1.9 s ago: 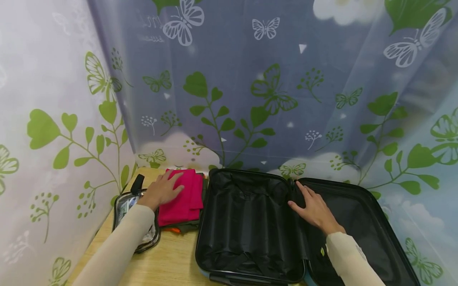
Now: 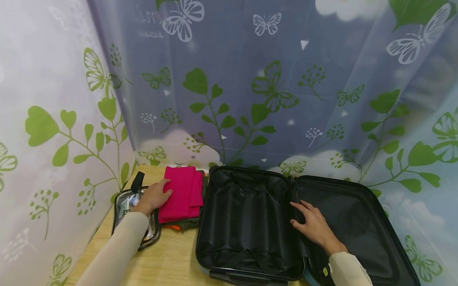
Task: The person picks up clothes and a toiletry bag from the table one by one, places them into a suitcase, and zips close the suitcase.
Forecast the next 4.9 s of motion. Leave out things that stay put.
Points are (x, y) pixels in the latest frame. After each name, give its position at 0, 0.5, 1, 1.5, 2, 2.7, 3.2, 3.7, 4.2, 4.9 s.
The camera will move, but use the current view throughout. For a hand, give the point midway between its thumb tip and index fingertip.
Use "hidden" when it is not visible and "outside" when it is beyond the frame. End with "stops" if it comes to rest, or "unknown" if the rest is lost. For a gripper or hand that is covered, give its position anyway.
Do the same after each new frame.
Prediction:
folded pink garment: (182, 194) (182, 194) (182, 193) (182, 193) (182, 191) (184, 184) (188, 173) (199, 169) (215, 176) (232, 192)
left hand: (174, 183) (173, 184) (173, 182) (175, 181) (177, 180) (182, 169) (186, 160) (197, 155) (213, 163) (231, 177)

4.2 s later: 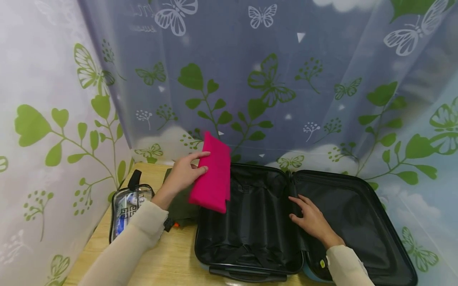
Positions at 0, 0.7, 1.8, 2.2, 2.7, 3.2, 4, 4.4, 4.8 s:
folded pink garment: (212, 173) (230, 189) (241, 203) (238, 207) (233, 209) (230, 210) stops
left hand: (211, 160) (229, 174) (240, 187) (237, 191) (233, 194) (229, 196) (218, 190) (212, 185) (202, 181)

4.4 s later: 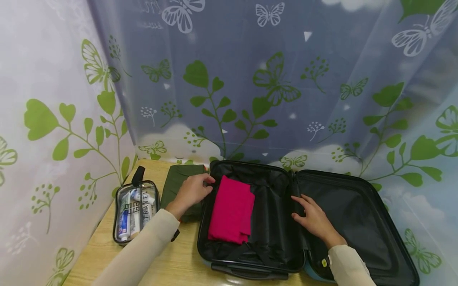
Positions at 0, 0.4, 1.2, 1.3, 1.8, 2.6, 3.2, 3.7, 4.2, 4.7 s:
folded olive green garment: (176, 184) (176, 184) (176, 184) (176, 184) (176, 184) (176, 184) (176, 184) (187, 188) stops
left hand: (215, 183) (205, 179) (189, 180) (187, 180) (179, 182) (176, 181) (176, 180) (177, 176) (179, 175) (181, 175)

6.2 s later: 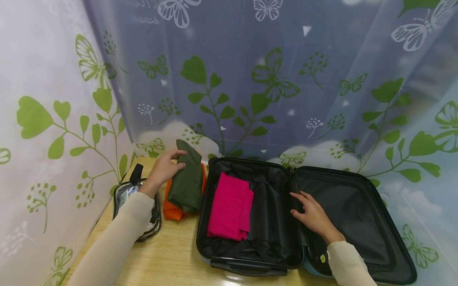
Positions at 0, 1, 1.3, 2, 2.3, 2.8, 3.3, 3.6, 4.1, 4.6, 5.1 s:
folded olive green garment: (187, 177) (197, 165) (204, 165) (224, 177) (239, 184) (251, 198) (251, 204) (248, 207) (241, 207) (238, 207) (236, 208)
left hand: (189, 157) (201, 146) (208, 147) (232, 159) (242, 164) (256, 178) (256, 185) (251, 185) (239, 185) (231, 186) (222, 183)

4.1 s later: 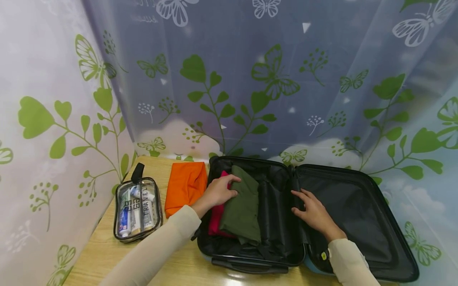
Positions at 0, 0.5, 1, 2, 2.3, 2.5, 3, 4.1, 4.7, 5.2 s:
left hand: (240, 184) (232, 184) (222, 182) (201, 171) (196, 171) (192, 171) (185, 173) (179, 179) stops

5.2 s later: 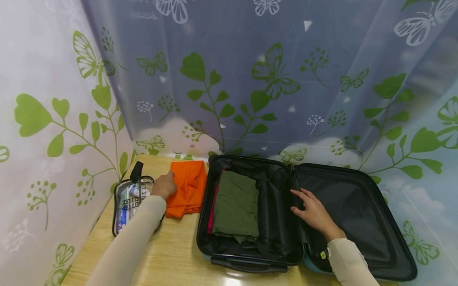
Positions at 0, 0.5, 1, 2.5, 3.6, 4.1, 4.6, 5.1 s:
folded orange garment: (186, 188) (187, 188) (186, 187) (186, 177) (197, 162) (208, 165) (223, 172) (236, 183)
left hand: (177, 179) (176, 177) (179, 175) (184, 159) (195, 144) (207, 146) (223, 152) (238, 161)

